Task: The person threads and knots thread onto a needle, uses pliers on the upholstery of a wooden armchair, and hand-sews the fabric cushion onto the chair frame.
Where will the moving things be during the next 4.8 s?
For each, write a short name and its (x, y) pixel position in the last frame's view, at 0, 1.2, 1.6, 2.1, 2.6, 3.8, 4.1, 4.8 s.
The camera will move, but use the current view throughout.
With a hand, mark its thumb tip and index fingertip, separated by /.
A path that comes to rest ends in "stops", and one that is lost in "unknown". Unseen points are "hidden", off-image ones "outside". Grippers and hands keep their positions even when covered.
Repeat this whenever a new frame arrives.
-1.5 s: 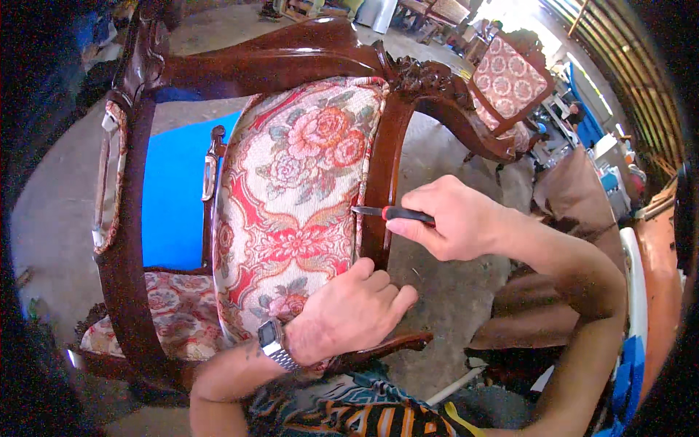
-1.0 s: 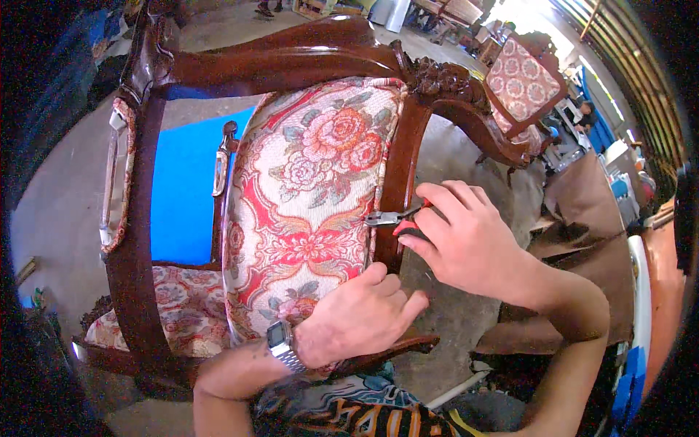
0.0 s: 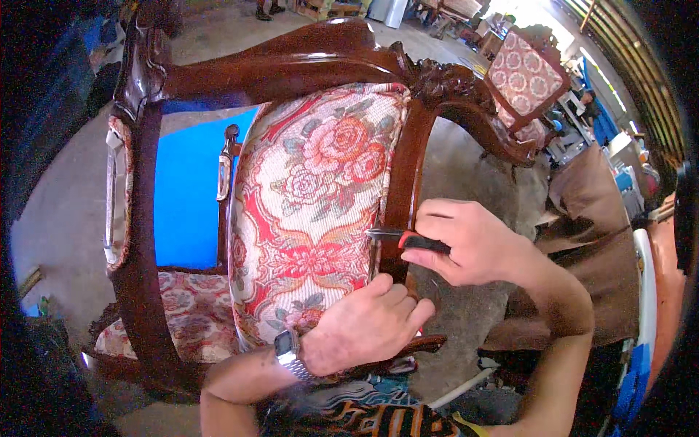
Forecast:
red and black pliers: (406, 238) (395, 233) (397, 233) (409, 288) (422, 278) hidden hidden hidden
curved sewing needle: hidden hidden hidden hidden hidden (432, 254) (426, 264) (423, 242)
thin tan thread strand: (434, 287) hidden hidden hidden (427, 288) (426, 288) (417, 297) (390, 351)
left hand: (412, 324)/(409, 313) (403, 326)/(408, 317) (407, 322)/(408, 313) (407, 322)/(408, 309) (405, 319)/(404, 312) (410, 310)/(411, 272) (404, 306)/(410, 288) (357, 298)/(348, 303)
right hand: (408, 267)/(422, 248) (413, 253)/(423, 236) (412, 253)/(427, 231) (435, 280)/(440, 263) (415, 277)/(418, 279) (447, 264)/(433, 280) (439, 272)/(422, 287) (448, 370)/(435, 359)

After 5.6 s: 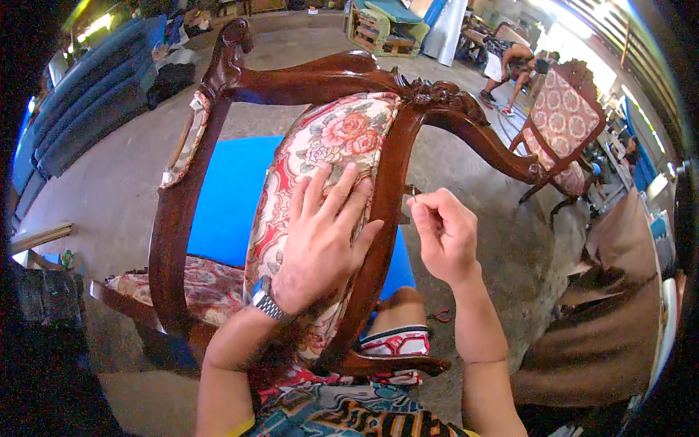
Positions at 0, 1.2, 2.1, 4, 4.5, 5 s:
curved sewing needle: (414, 194) (374, 197) (369, 199) (367, 196) (369, 194) (373, 173)
thin tan thread strand: (398, 214) hidden hidden (363, 204) (366, 202) (372, 201)
left hand: (374, 222)/(362, 183) (350, 208)/(348, 202) (352, 211)/(351, 206) unknown
right hand: (418, 208)/(417, 210) (392, 206)/(391, 199) (379, 215)/(382, 202) (377, 219)/(372, 200) (379, 213)/(379, 200) (377, 178)/(384, 163)

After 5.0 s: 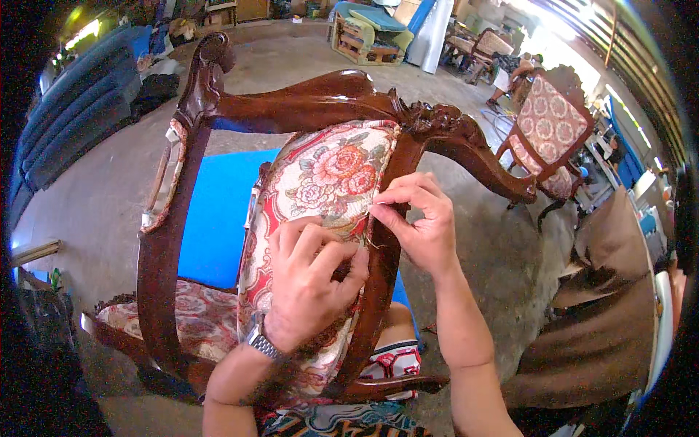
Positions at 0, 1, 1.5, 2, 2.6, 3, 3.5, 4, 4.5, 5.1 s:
curved sewing needle: (370, 210) (501, 262) (484, 344) hidden hidden hidden (512, 319) (476, 306) hidden hidden
thin tan thread strand: (369, 240) (455, 299) (418, 247) (385, 202) (381, 237) (372, 238) (358, 223) hidden hidden (300, 207)
left hand: (354, 256)/(350, 251) (344, 240)/(342, 219) (395, 280)/(400, 269) (413, 153)/(412, 143) (489, 7)/(475, 3) (360, 36)/(346, 37) (217, 194)/(213, 200) (385, 220)/(391, 200) outside (305, 161)/(303, 173)
right hand: (374, 214)/(382, 199) (509, 277)/(504, 290) (476, 347)/(478, 350) (512, 352)/(508, 358) (421, 353)/(420, 362) (426, 354)/(424, 361) (511, 321)/(508, 328) (471, 308)/(470, 317) (432, 325)/(430, 332) (431, 318)/(431, 327)

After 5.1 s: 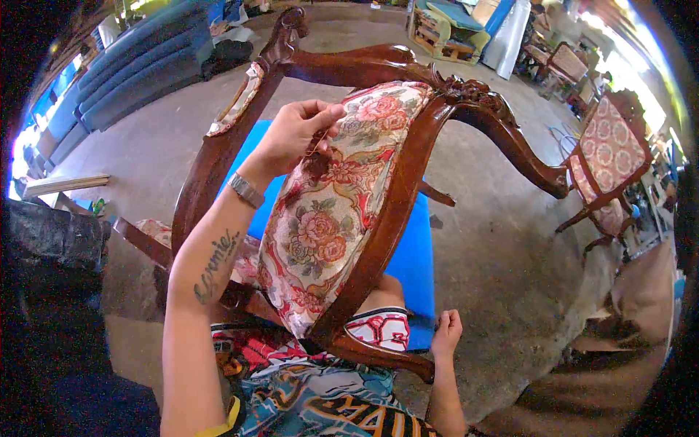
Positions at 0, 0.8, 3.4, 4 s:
left hand: (340, 108)/(338, 121) (331, 128)/(330, 137) (183, 325)/(182, 327) (168, 391)/(167, 389)

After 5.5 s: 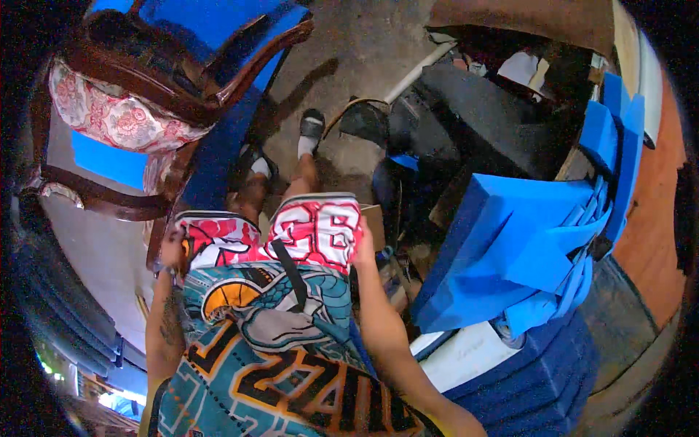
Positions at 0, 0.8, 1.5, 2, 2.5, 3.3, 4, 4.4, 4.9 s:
left hand: (188, 236)/(184, 234) (237, 249)/(220, 246) (220, 249)/(218, 243) (214, 248)/(203, 233) (320, 202)/(275, 235) unknown
right hand: (355, 218)/(339, 216) (325, 217)/(326, 221) (338, 201)/(338, 208) (350, 200)/(352, 200) (619, 265)/(607, 277) (645, 203)/(644, 205) (652, 167)/(651, 162) (649, 82)/(644, 76) unknown

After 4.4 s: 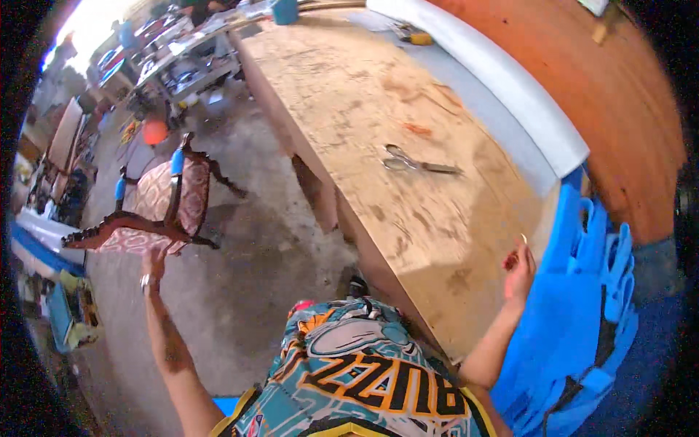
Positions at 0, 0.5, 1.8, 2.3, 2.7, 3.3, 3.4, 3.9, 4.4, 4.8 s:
long loose orange thread: (421, 95) (421, 95) (421, 95) (421, 95) (417, 96) (407, 89) (363, 89) (372, 84) (380, 79) hidden
left hand: (164, 244)/(163, 248) (212, 19)/(213, 19) (213, 201)/(213, 205) (235, 174)/(236, 179) (247, 115)/(249, 118) (300, 64)/(301, 68) (253, 50)/(252, 49) (213, 24)/(212, 21) (305, 0)/outside (435, 50)/(437, 48)
right hand: (527, 245)/(519, 240) (407, 178)/(405, 183) (323, 234)/(318, 238) (289, 185)/(291, 185) (381, 76)/(387, 75) (331, 78)/(333, 78) (372, 71)/(373, 70) (476, 63)/(478, 65) (501, 39)/(503, 47) outside

